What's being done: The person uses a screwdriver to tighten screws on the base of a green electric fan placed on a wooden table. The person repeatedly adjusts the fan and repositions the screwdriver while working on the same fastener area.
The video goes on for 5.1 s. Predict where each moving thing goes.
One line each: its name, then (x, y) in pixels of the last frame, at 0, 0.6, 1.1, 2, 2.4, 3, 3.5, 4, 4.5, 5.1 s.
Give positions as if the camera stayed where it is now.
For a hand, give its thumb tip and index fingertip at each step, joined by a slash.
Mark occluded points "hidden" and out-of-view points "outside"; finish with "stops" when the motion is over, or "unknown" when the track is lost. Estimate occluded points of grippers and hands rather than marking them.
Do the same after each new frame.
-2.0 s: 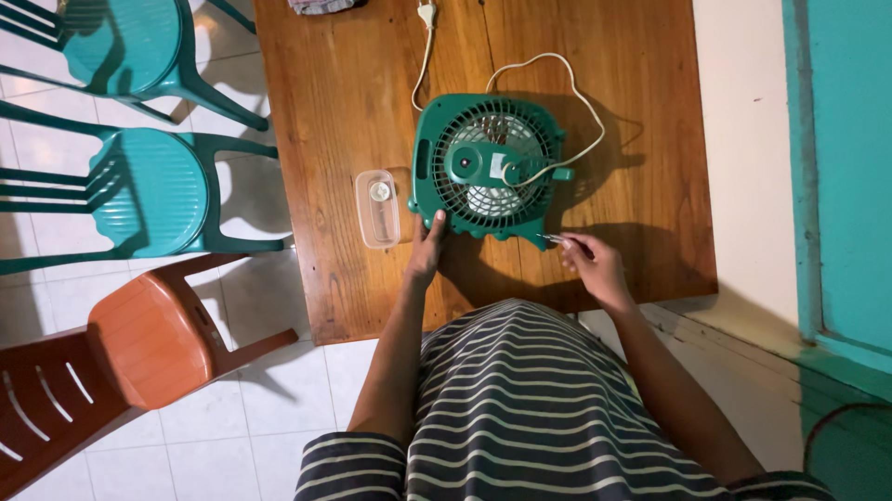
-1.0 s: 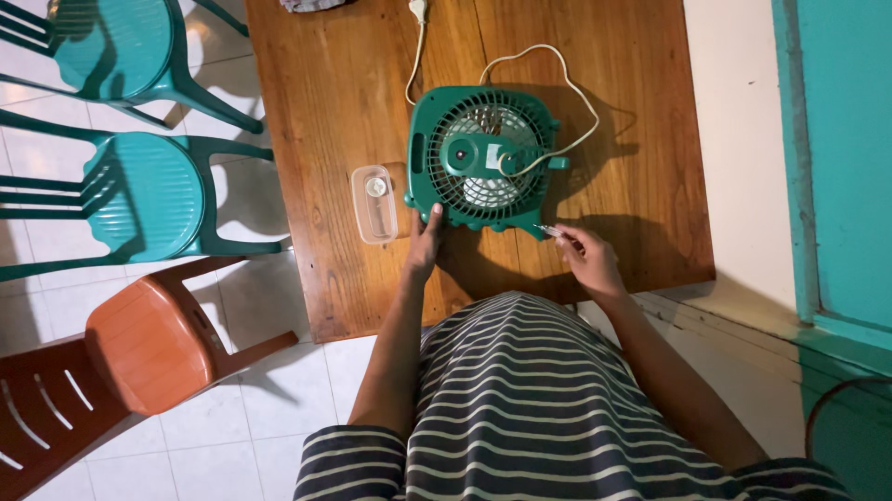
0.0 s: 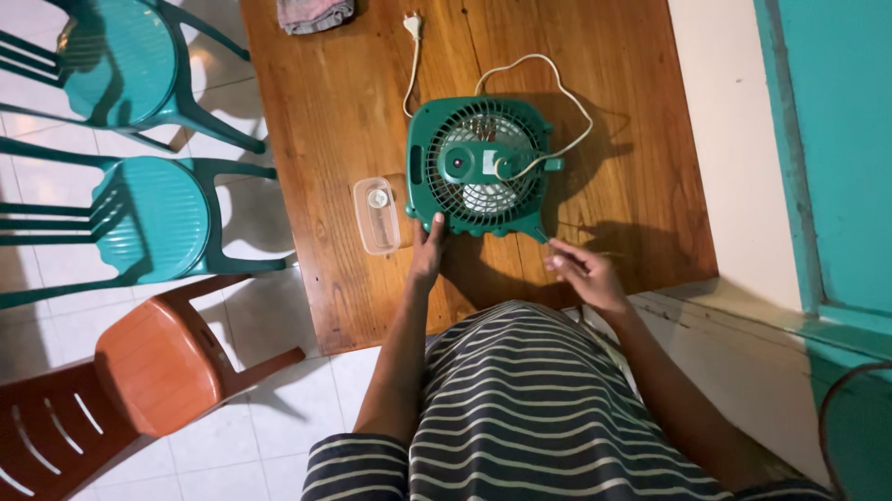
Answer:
green electric fan: (479, 164) (484, 164) (487, 163) (487, 161) (490, 162) (496, 166) (501, 164) (496, 154) (509, 160) (511, 162)
screwdriver: (564, 257) (541, 266) (549, 260) (551, 254) (552, 255) (565, 265) (700, 175) (605, 117) (566, 148) (563, 162)
left hand: (436, 216)/(429, 202) (443, 216)/(434, 201) (445, 216)/(437, 201) (448, 215)/(436, 200) (450, 215)/(440, 200) (454, 217)/(450, 205) (458, 210)/(448, 198) (452, 197)/(445, 184) (459, 201)/(457, 189) (461, 203)/(456, 192)
right hand: (556, 259)/(553, 236) (527, 278)/(524, 258) (547, 255)/(545, 255) (553, 243)/(540, 268) (538, 255)/(552, 237) (567, 269)/(567, 286) (690, 194)/(676, 203) (634, 116)/(625, 103) (577, 156)/(571, 139) (570, 166)/(569, 153)

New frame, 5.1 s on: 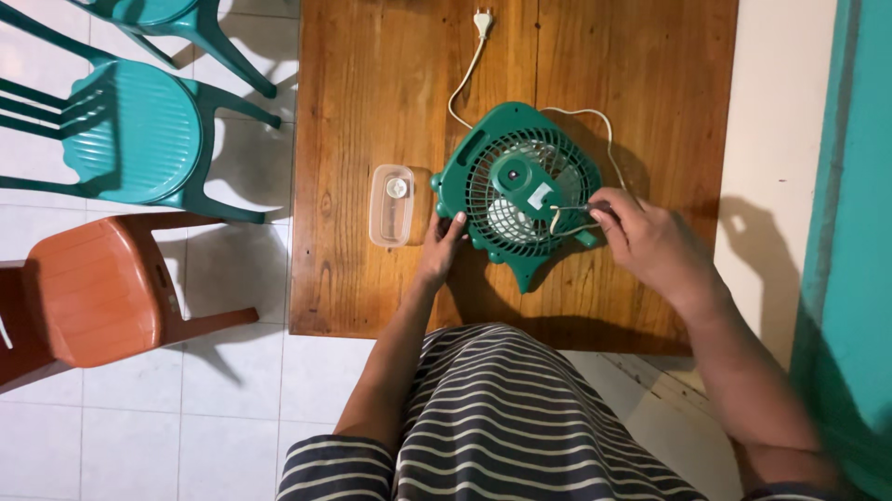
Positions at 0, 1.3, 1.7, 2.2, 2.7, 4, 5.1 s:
screwdriver: (587, 207) (566, 202) (572, 202) (566, 197) (570, 205) (572, 213) (567, 216)
right hand: (593, 213)/(595, 200) (552, 210)/(552, 195) (567, 215)/(564, 193) (558, 205)/(556, 183) (565, 223)/(553, 197) (559, 221)/(573, 207) (554, 215)/(576, 208)

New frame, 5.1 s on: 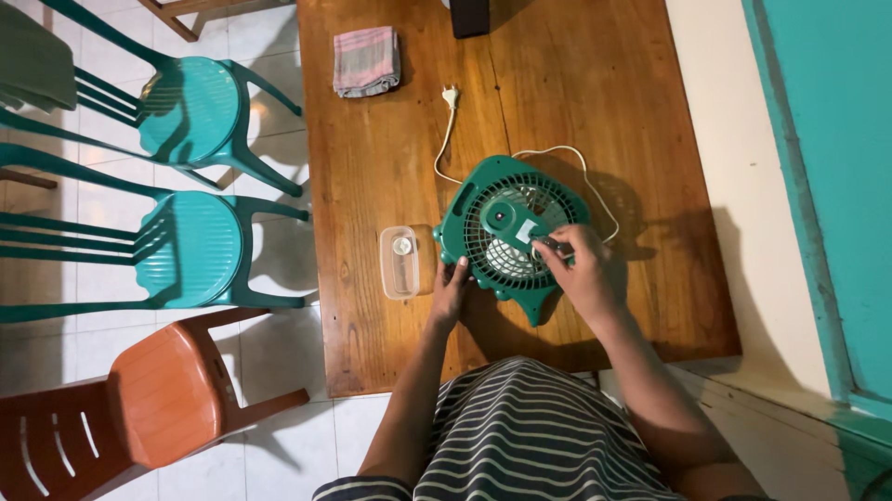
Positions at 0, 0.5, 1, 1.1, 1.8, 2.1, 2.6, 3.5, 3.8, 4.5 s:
right hand: (537, 246)/(556, 235) (538, 253)/(537, 231) (542, 249)/(559, 241) (541, 248)/(561, 242) (545, 258)/(542, 241) (541, 241)/(553, 228) (545, 257)/(537, 236) (537, 262)/(550, 242) stops

